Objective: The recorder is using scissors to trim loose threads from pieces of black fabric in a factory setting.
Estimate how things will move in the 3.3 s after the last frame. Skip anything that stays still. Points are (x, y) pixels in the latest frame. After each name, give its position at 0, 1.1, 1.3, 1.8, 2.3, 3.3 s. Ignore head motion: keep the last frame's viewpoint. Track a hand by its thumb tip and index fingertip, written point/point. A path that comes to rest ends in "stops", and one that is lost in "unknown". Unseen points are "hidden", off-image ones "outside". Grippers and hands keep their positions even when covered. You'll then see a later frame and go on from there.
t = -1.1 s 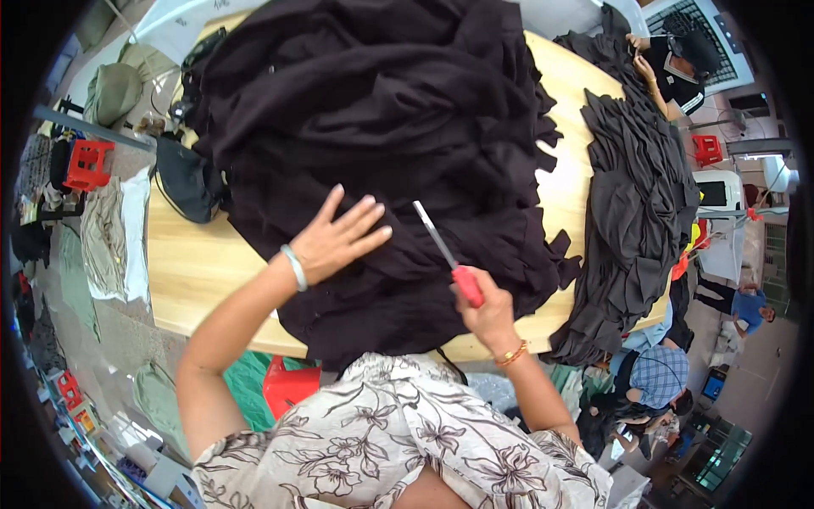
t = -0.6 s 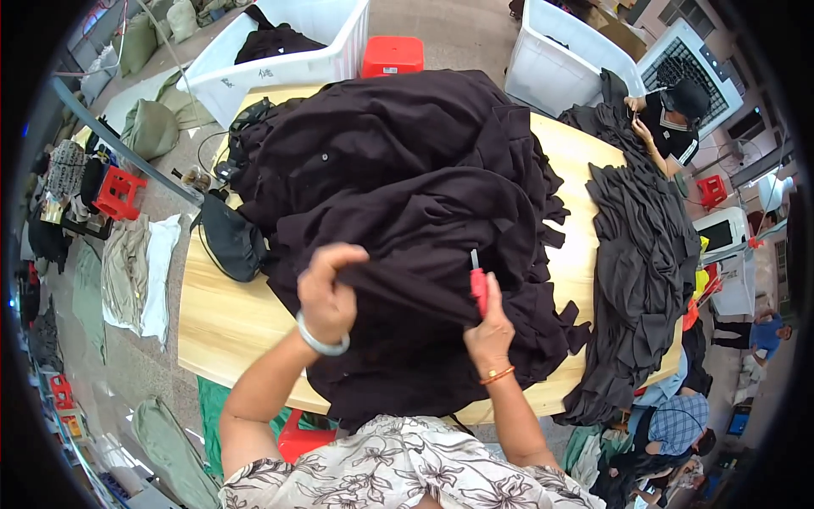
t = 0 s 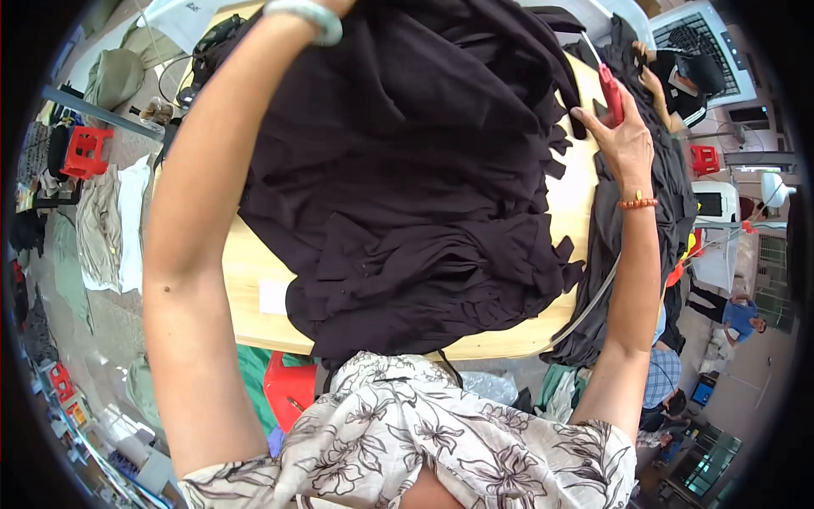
red-handled thread scissors: (607, 81) (521, 290) (533, 292) (461, 331) (436, 318) (453, 341)
black garment: (426, 64) (395, 114) stops
black garment: (426, 277) (431, 289) (429, 293) stops
left hand: outside (373, 309)/(374, 301) (381, 299)/(377, 292) (371, 279)/(374, 283) (369, 292)/(369, 290) (392, 304)/(385, 311)
right hand: (585, 113)/(619, 90) (525, 319)/(540, 305) (540, 317)/(551, 311) (474, 347)/(478, 335) (453, 337)/(453, 324) (469, 357)/(468, 346)

